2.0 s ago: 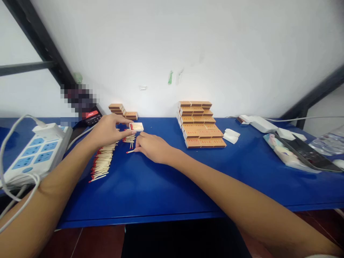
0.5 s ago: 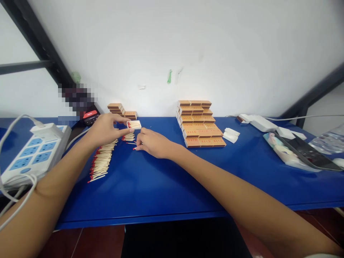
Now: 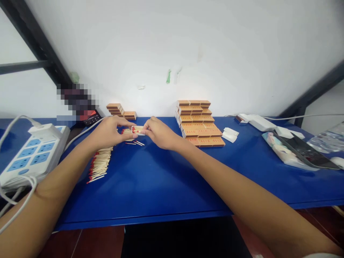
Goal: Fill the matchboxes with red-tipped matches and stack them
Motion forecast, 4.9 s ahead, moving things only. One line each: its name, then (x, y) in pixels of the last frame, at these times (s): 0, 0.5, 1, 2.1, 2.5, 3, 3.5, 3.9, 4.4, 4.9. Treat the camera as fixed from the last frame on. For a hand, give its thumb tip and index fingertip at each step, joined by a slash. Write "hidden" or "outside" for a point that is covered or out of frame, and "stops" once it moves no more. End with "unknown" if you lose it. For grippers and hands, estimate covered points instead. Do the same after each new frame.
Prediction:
white matchbox tray: (138, 130) (142, 134) (138, 127) (139, 132) (141, 135) (143, 137) (142, 136) (142, 135) (156, 137) (159, 137)
left hand: (139, 135)/(137, 129) (142, 139)/(142, 132) (139, 133)/(136, 126) (139, 138)/(138, 130) (140, 140)/(140, 133) (143, 143)/(143, 136) (142, 141)/(142, 135) (142, 141)/(142, 136) (148, 136)/(149, 121) (138, 115)/(130, 116)
right hand: (142, 130)/(144, 134) (142, 128)/(143, 132) (145, 124)/(147, 127) (142, 131)/(144, 134) (142, 131)/(144, 130) (143, 133)/(144, 133) (141, 134)/(145, 136) (141, 132)/(146, 133) (160, 144)/(161, 138) (162, 145)/(165, 138)

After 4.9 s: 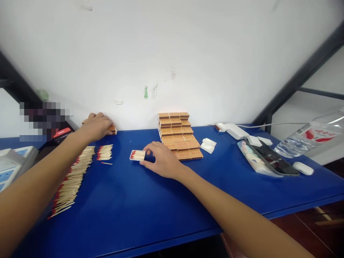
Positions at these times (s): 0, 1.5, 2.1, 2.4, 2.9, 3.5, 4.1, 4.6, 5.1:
orange matchbox sleeve: (112, 129) (125, 152) (132, 154) (136, 149) (138, 149) (191, 121) (184, 121) stops
white matchbox tray: (210, 143) (210, 143) (210, 143) (210, 143) (210, 143) (210, 143) (208, 144) (207, 144) (178, 131)
left hand: (119, 131)/(111, 132) (131, 159)/(132, 146) (136, 164)/(135, 149) (135, 159)/(135, 144) (138, 158)/(135, 143) (138, 158)/(139, 150) (165, 131)/(156, 137) (161, 130)/(151, 133) (117, 145)/(118, 139)
right hand: (141, 163)/(144, 155) (143, 159)/(147, 152) (140, 162)/(142, 154) (140, 154)/(138, 143) (140, 157)/(137, 142) (193, 124)/(194, 118) (186, 125)/(187, 125) (202, 142)/(209, 142) (179, 139)/(173, 127)

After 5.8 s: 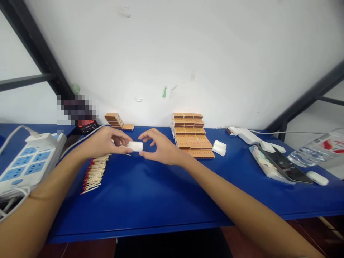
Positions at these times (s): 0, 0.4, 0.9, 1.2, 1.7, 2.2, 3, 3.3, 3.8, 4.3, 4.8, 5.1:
white matchbox tray: (135, 146) (119, 131) (126, 138) (126, 139) (127, 139) (127, 141) (133, 143) stops
small bunch of red-tipped matches: (123, 148) (122, 149) (123, 152) (124, 152) (124, 154) (131, 142) (132, 141) (132, 141) (133, 143) (132, 142) hidden hidden
left hand: (131, 150)/(130, 143) (118, 135)/(115, 131) (125, 143)/(120, 136) (125, 143)/(121, 137) (125, 144)/(121, 138) (126, 145)/(122, 139) (131, 147)/(128, 141) stops
right hand: (142, 152)/(139, 141) (122, 153)/(125, 150) (123, 153)/(130, 154) (125, 154)/(132, 154) (126, 154)/(131, 152) (134, 141)/(139, 144) (136, 134)/(138, 136) (139, 139)/(143, 141) (137, 142)/(138, 143) stops

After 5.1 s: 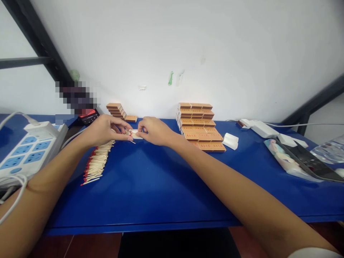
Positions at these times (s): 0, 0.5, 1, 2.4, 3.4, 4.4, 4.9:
white matchbox tray: (135, 134) (135, 135) (136, 136) (136, 137) (129, 128) stops
left hand: (134, 139)/(131, 131) (134, 141)/(133, 133) (135, 141)/(133, 133) (134, 142)/(133, 134) (129, 133)/(125, 127) (128, 130)/(121, 125) (128, 134)/(123, 128)
right hand: (139, 133)/(140, 135) (137, 133)/(135, 136) (136, 134)/(135, 137) (143, 135)/(141, 138) (138, 127)/(139, 131) (130, 140)/(133, 141) (136, 138)/(140, 140)

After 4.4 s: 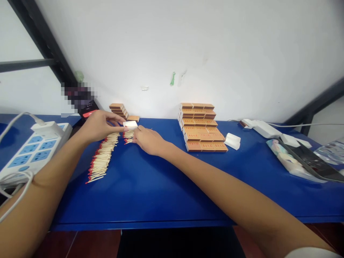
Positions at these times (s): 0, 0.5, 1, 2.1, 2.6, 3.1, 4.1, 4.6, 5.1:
white matchbox tray: (130, 125) (131, 128) (135, 131) (132, 127) (132, 130) (138, 135) (133, 128) (133, 128) (137, 135)
left hand: (130, 130)/(124, 125) (131, 133)/(126, 127) (133, 136)/(130, 130) (131, 132)/(126, 127) (132, 135)/(128, 129) (135, 140)/(134, 133) (132, 133)/(128, 128) (132, 134)/(128, 129) (135, 139)/(134, 133)
right hand: (133, 139)/(136, 140) (139, 138)/(142, 139) (142, 129)/(143, 132) (136, 144)/(141, 143) (141, 139)/(143, 141) (143, 133)/(144, 134) (129, 143)/(135, 149) (126, 153)/(131, 155) (141, 130)/(142, 133)

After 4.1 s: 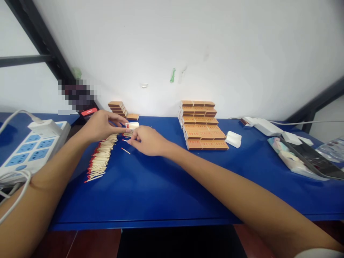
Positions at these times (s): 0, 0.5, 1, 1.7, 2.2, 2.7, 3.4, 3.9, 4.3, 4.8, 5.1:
white matchbox tray: (132, 126) (132, 127) (136, 133) (128, 123) (128, 123) (128, 125) (130, 126) (127, 122) (128, 125) (133, 130) (135, 131)
left hand: (132, 131)/(127, 127) (131, 132)/(128, 127) (134, 137)/(133, 131) (129, 127)/(124, 123) (128, 127)/(124, 122) (129, 129)/(123, 124) (130, 130)/(126, 124) (128, 125)/(122, 121) (130, 128)/(123, 124) (131, 134)/(129, 127) (134, 134)/(132, 128)
right hand: (129, 141)/(134, 148) (125, 151)/(131, 154) (140, 129)/(141, 131) (144, 134)/(134, 134) (138, 133)/(140, 137) (140, 135)/(142, 138) (140, 123)/(138, 126) (132, 137)/(133, 139) (132, 139)/(135, 139) (141, 126)/(142, 128) (138, 127)/(139, 128)

